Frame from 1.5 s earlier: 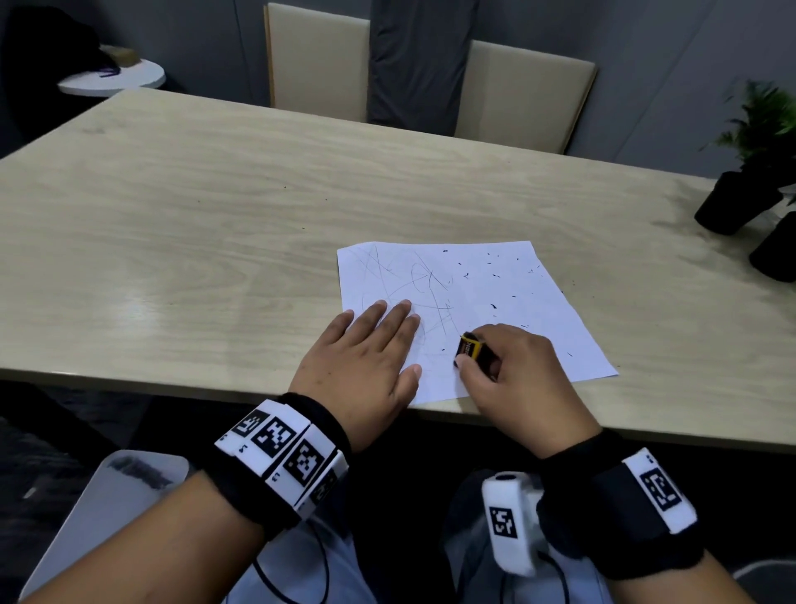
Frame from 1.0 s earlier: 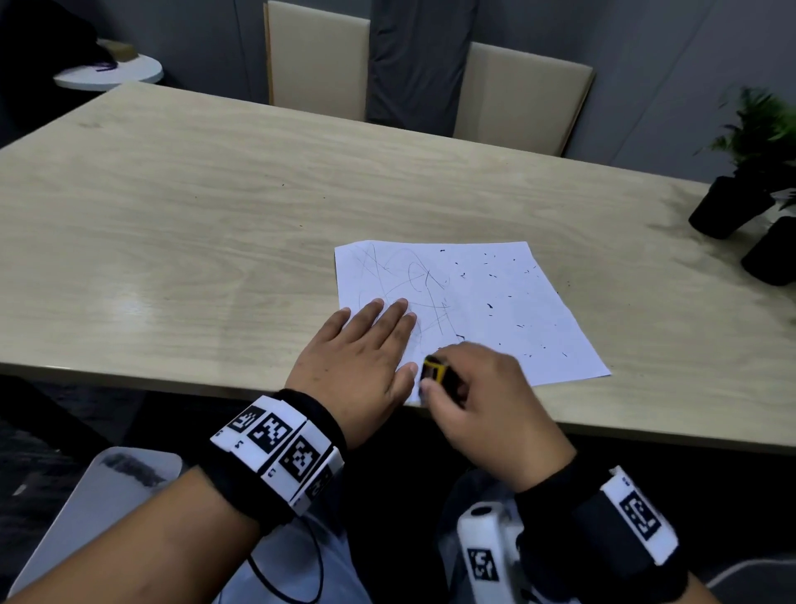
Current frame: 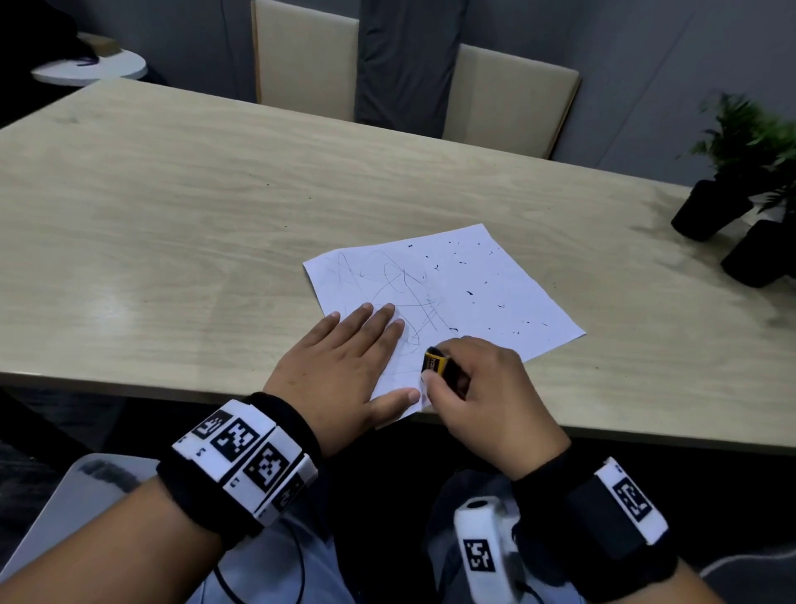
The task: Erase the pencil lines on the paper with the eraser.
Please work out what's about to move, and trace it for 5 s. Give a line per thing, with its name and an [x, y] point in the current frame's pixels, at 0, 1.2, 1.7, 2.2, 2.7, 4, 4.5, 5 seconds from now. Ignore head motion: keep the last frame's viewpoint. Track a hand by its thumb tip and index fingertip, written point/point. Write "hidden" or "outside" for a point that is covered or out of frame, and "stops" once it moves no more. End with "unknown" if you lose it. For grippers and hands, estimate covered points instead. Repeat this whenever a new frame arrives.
black and yellow eraser: [440, 366] [462, 341] [436, 355] [460, 337] [434, 366] [432, 370] [421, 371] [434, 372]
right hand: [432, 374]/[442, 385] [449, 343]/[461, 356] [433, 357]/[445, 368] [449, 344]/[461, 355] [433, 368]/[444, 380] [428, 379]/[435, 381] [423, 380]/[422, 382] [432, 377]/[429, 382]

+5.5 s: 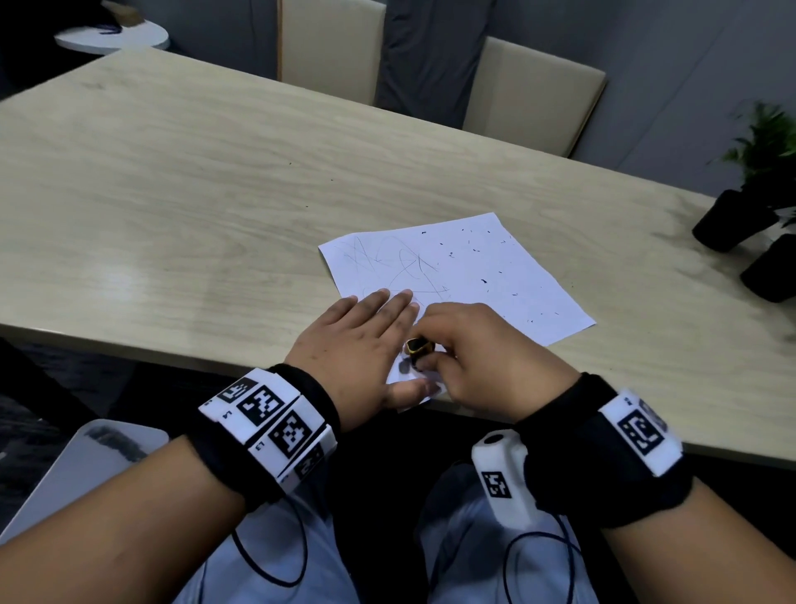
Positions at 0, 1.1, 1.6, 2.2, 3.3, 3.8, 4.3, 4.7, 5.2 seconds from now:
black and yellow eraser: [419, 347] [472, 339] [430, 346] [466, 339] [433, 345] [435, 344] [416, 352] [453, 339] [447, 360]
left hand: [434, 384]/[423, 294] [443, 384]/[411, 287] stops
right hand: [427, 360]/[414, 363] [461, 339]/[478, 358] [428, 347]/[440, 363] [447, 340]/[463, 360] [421, 349]/[432, 367] [424, 345]/[436, 362] [411, 354]/[423, 370] [436, 343]/[448, 357] [441, 363]/[456, 379]

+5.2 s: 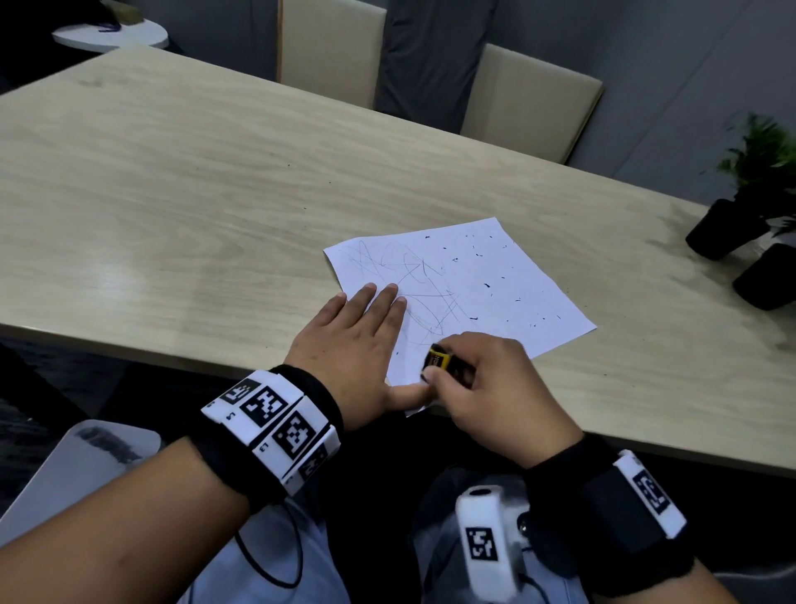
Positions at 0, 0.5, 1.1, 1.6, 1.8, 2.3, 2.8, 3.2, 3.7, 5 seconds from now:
black and yellow eraser: [443, 364] [488, 349] [465, 349] [510, 336] [472, 350] [483, 337] [455, 341] [441, 346] [455, 346] [459, 338]
left hand: [438, 385]/[405, 290] [438, 386]/[405, 290] [438, 386]/[408, 291] [451, 381]/[425, 290] [453, 382]/[425, 290] [452, 382]/[426, 290] [450, 380]/[425, 291] [448, 379]/[424, 291] [449, 378]/[425, 290] [459, 383]/[426, 289]
right hand: [437, 367]/[452, 383] [478, 351]/[497, 370] [454, 354]/[478, 373] [490, 342]/[502, 357] [470, 350]/[481, 364] [473, 337]/[488, 354] [445, 348]/[460, 364] [437, 350]/[452, 365] [445, 352]/[458, 366] [445, 343]/[455, 355]

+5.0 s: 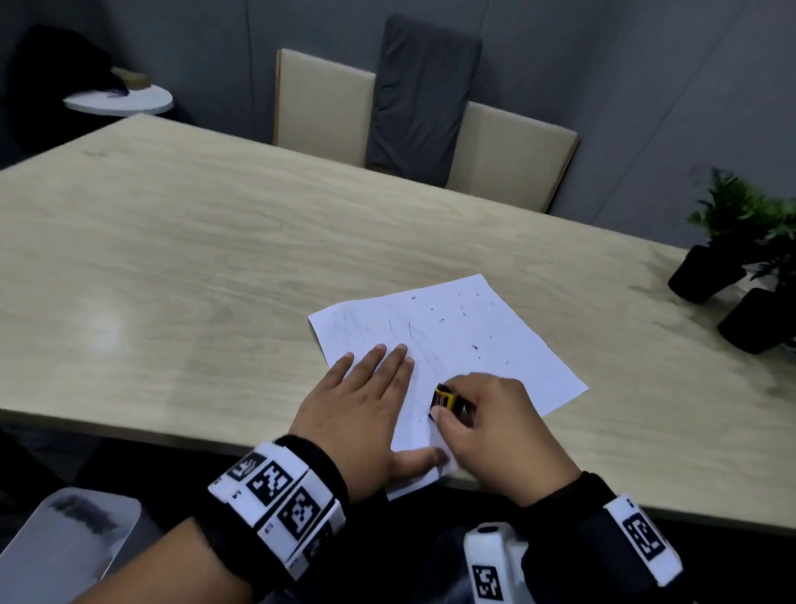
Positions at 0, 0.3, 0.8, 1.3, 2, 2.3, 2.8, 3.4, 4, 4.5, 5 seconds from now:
black and yellow eraser: [449, 402] [433, 413] [445, 405] [448, 399] [496, 395] [462, 412] [460, 386] [449, 374] [461, 389] [444, 368] [449, 367]
white paper sheet with pencil scribbles: [438, 366] [438, 366] [438, 366] [438, 366] [438, 370] [425, 376] stops
left hand: [449, 455]/[415, 351] [443, 447]/[416, 350] [444, 456]/[414, 352] [451, 452]/[413, 352] [444, 439]/[416, 350] [443, 424]/[415, 350] [446, 431]/[417, 350] stops
right hand: [435, 409]/[445, 421] [424, 418]/[437, 433] [437, 402]/[449, 417] [433, 404]/[444, 416] [482, 399]/[504, 415] [450, 420]/[460, 430] [451, 387]/[455, 393] [446, 388]/[436, 391] [450, 397]/[445, 402] [437, 381]/[433, 384] [448, 384]/[447, 389]

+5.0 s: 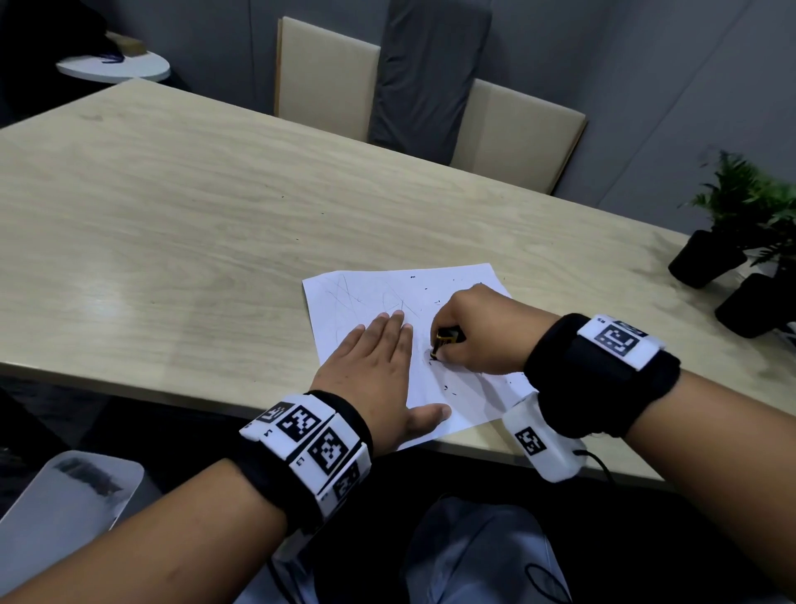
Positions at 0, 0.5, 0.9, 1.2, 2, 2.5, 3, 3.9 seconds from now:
black and yellow eraser: [448, 338] [444, 338] [440, 343] [435, 348] [425, 345] [430, 336] [447, 320] [469, 348]
right hand: [447, 353]/[445, 359] [440, 356]/[442, 358] [433, 362]/[437, 362] [432, 365]/[436, 367] [422, 357]/[438, 357] [427, 350]/[437, 352] [446, 328]/[458, 330] [466, 364]/[460, 370]

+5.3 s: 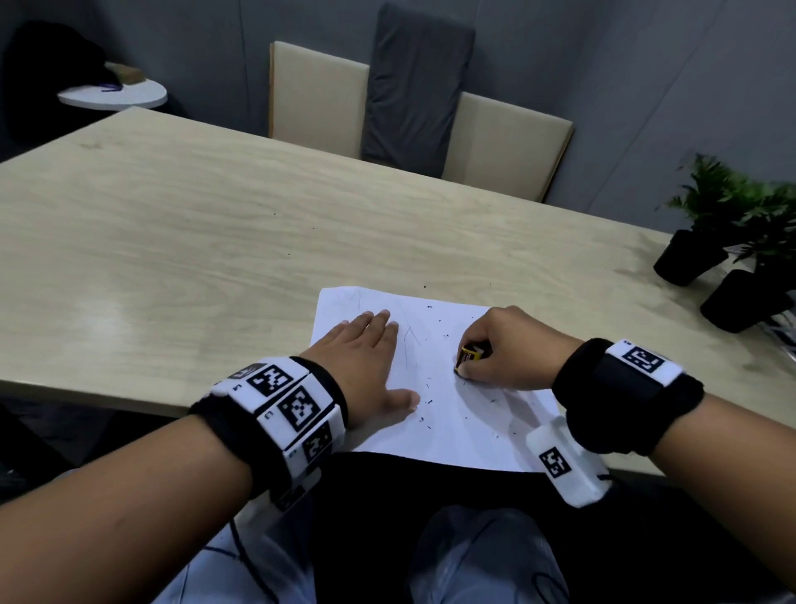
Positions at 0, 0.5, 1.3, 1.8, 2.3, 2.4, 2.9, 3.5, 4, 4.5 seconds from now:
black and yellow eraser: [471, 354] [446, 345] [449, 338] [460, 318] [470, 369] [476, 368] [469, 360] [441, 335] [417, 320] [409, 316]
white paper sheet with pencil scribbles: [429, 372] [432, 376] [434, 374] [423, 370] [426, 345] [426, 343] [420, 333] [414, 329] [408, 328] [408, 328]
left hand: [419, 389]/[396, 309] [427, 399]/[402, 316] [427, 401]/[402, 318] [420, 382]/[389, 315] [405, 388]/[370, 363] [403, 392]/[365, 376] [390, 434]/[377, 406] [402, 388]/[366, 306] stops
right hand: [467, 367]/[468, 371] [440, 355]/[440, 358] [439, 354]/[444, 355] [446, 328]/[449, 335] [459, 364]/[461, 370] [466, 367]/[467, 373] [460, 357]/[457, 362] [423, 340]/[421, 344] [412, 328]/[428, 333] [411, 322]/[427, 324]

